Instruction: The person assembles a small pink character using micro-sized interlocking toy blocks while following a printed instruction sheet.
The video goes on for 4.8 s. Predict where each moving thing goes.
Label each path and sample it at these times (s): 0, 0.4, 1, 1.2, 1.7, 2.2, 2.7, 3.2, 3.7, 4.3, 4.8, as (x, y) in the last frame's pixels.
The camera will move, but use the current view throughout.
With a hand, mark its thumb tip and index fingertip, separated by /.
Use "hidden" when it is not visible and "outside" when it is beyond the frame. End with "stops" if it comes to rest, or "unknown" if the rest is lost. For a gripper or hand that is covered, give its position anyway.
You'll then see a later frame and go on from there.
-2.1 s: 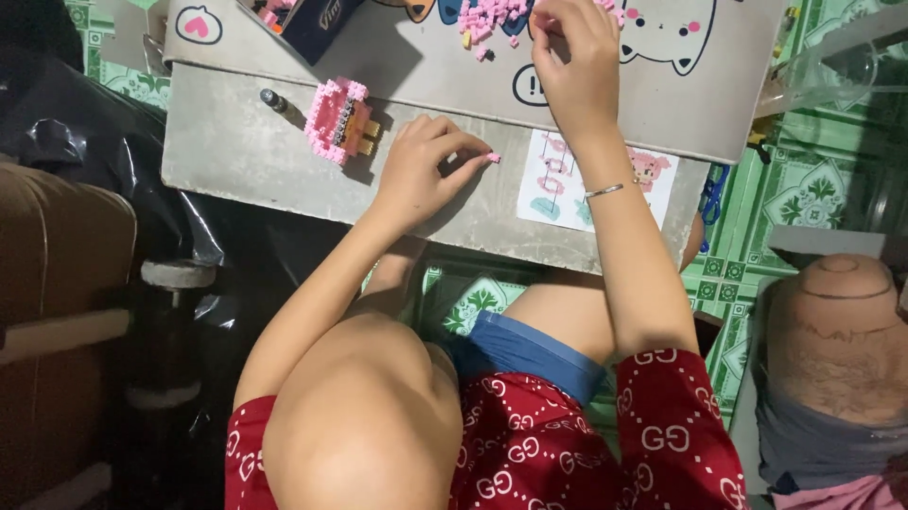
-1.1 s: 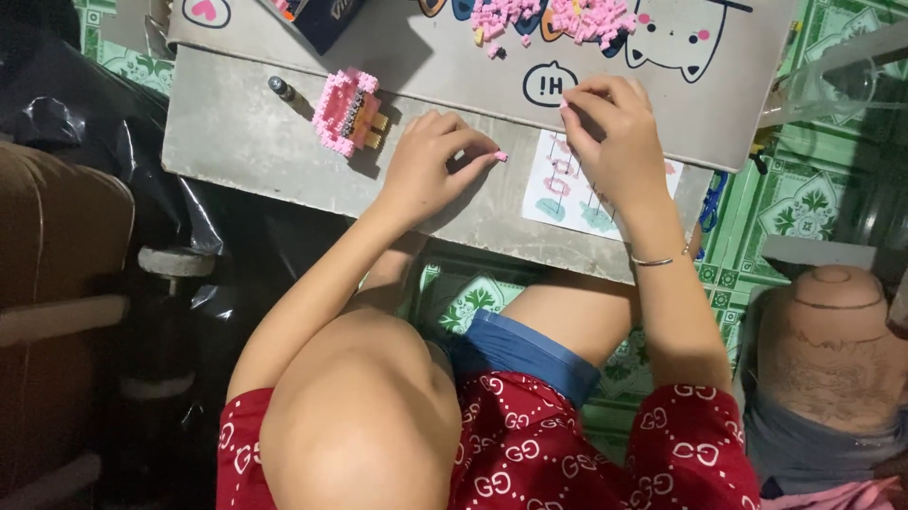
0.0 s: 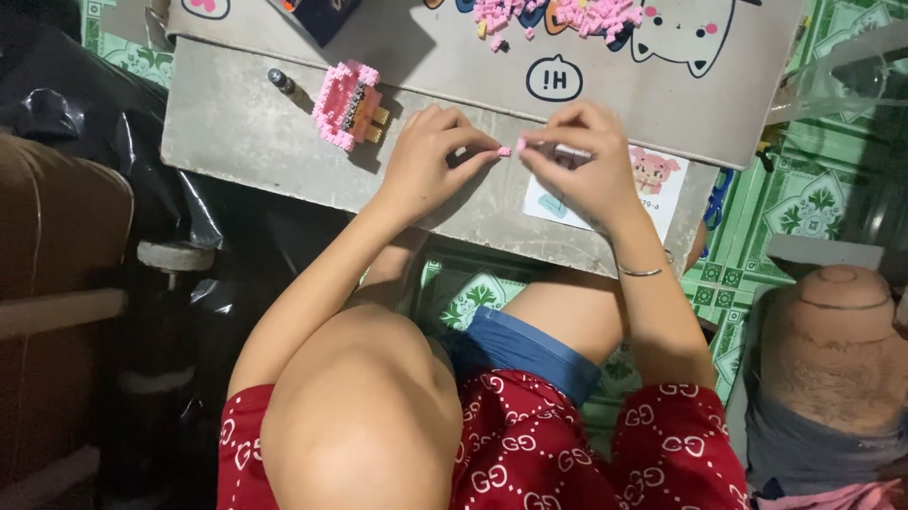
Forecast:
tiny pink brick: hidden hidden hidden hidden (495, 42) (507, 67) (519, 91) (515, 138) (508, 137) stops
right hand: (519, 153)/(523, 138) (514, 156)/(515, 141) (512, 157)/(514, 145) (513, 151)/(513, 151) (504, 55)/(500, 38) (507, 45)/(506, 52) (520, 99)/(520, 101) (514, 149)/(512, 130) (507, 148)/(504, 131) stops

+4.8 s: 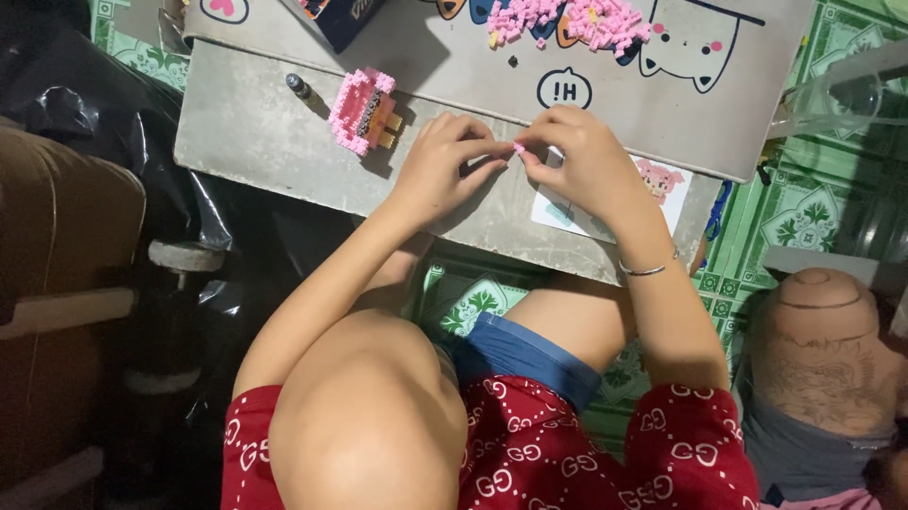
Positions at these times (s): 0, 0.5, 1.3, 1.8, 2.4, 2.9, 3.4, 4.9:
tiny pink brick: hidden hidden hidden (593, 83) (582, 106) (523, 149) (517, 150) (512, 155)
left hand: (503, 164)/(506, 152) (503, 164)/(502, 151) (515, 172)/(522, 162) (512, 172)/(515, 163) (508, 168)/(515, 153) stops
right hand: (519, 155)/(516, 141) (520, 147)/(524, 156) (591, 34)/(600, 35) (586, 95)/(597, 78) (583, 107)/(578, 101) (519, 152)/(525, 149) (518, 154)/(519, 150) (513, 156)/(520, 161)

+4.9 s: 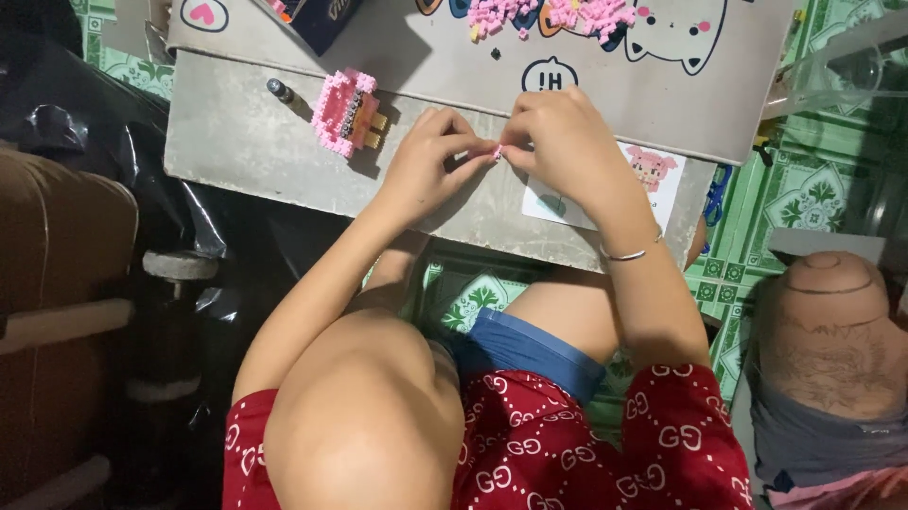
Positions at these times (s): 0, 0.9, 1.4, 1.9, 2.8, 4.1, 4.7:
tiny pink brick: hidden (561, 16) (523, 132) (523, 137) (508, 163) (504, 161) hidden
left hand: (494, 163)/(496, 149) (497, 161)/(504, 152) (489, 161)/(502, 150) (499, 166)/(502, 148) (496, 167)/(497, 150) (499, 163)/(498, 150) (497, 182)/(495, 147)
right hand: (500, 150)/(508, 154) (570, 24)/(567, 27) (529, 139)/(524, 131) (524, 142)/(513, 129) (507, 174)/(507, 159) (511, 173)/(507, 164) (575, 90)/(569, 85)

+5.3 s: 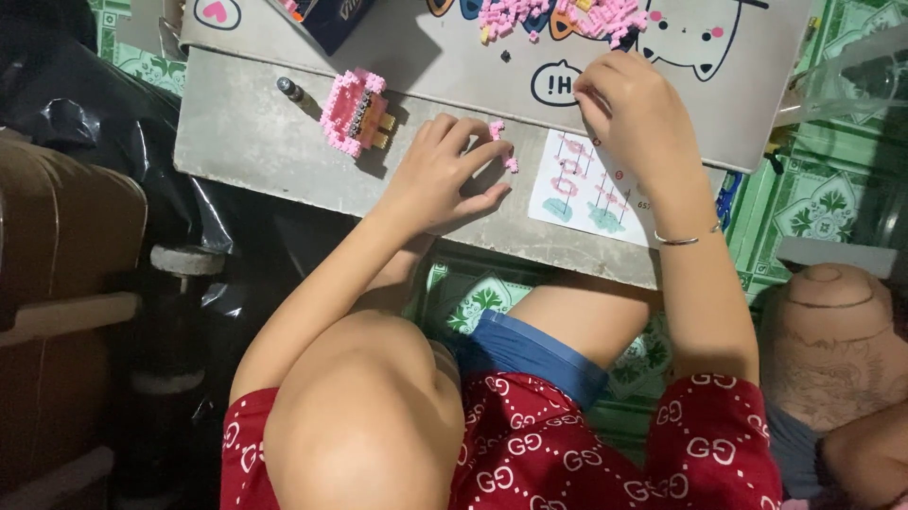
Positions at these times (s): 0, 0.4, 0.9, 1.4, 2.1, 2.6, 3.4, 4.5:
tiny pink brick: (579, 96) (578, 92) (545, 127) (518, 167) stops
right hand: (586, 93)/(585, 97) (584, 100)/(578, 88) (550, 133)/(542, 123) (520, 178)/(517, 160) (520, 176)/(521, 170) (520, 170)/(533, 174) (521, 173)/(529, 169) (516, 180)/(519, 162)

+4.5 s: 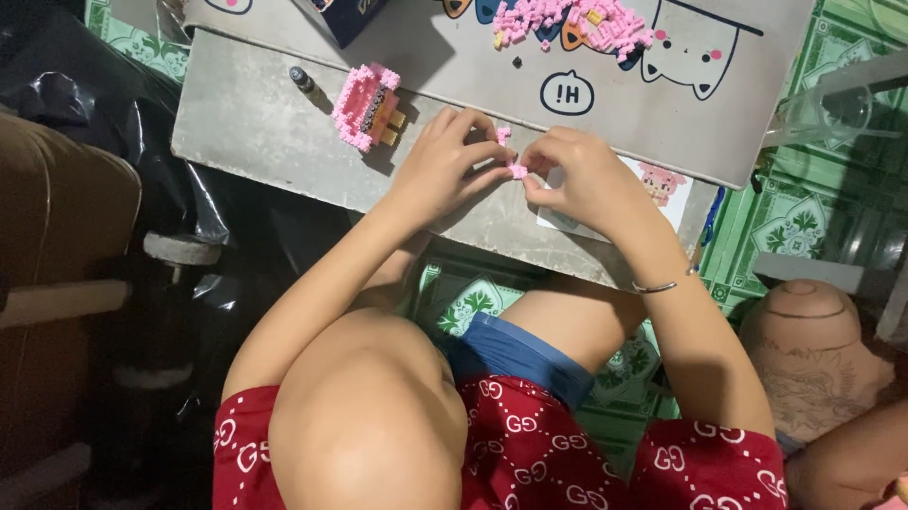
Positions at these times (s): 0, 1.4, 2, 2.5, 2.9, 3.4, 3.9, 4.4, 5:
tiny pink brick: hidden hidden hidden hidden (604, 63) (546, 156) (533, 169) (522, 173) (521, 174)
left hand: (510, 172)/(502, 162) (510, 171)/(504, 161) (513, 177)/(500, 159) (517, 187)/(513, 160) (518, 189)/(514, 173) (519, 186)/(521, 173) (519, 183)/(520, 172) (512, 179)/(514, 171) (511, 181)/(511, 173)
right hand: (521, 184)/(525, 167) (525, 176)/(530, 177) (612, 49)/(626, 40) (627, 47)/(632, 53) (590, 70)/(606, 57) (542, 163)/(546, 146) (538, 176)/(538, 172) (531, 178)/(530, 175) (529, 180)/(527, 176)

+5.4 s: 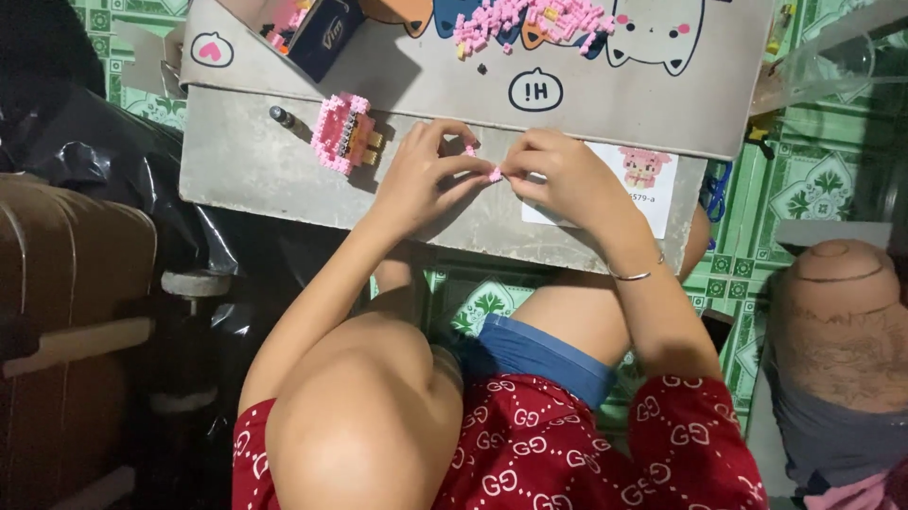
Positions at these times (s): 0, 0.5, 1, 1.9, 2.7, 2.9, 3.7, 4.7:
small pink block assembly: (485, 167) (491, 168) (499, 174) (502, 177) (500, 166) stops
tiny pink brick: hidden hidden hidden hidden (548, 165) (546, 176) (491, 186) (490, 185)
left hand: (490, 180)/(489, 171) (491, 179)/(488, 171) (491, 184)/(496, 175) (496, 187)/(495, 178) (483, 189)/(490, 181) (491, 202)/(493, 178) (489, 196)/(487, 171) (490, 195)/(487, 172)
right hand: (508, 178)/(508, 178) (583, 53)/(603, 26) (602, 42)/(605, 41) (593, 35)/(599, 37) (551, 172)/(546, 167) (555, 180)/(544, 175) (503, 194)/(494, 191) (500, 193)/(497, 193)

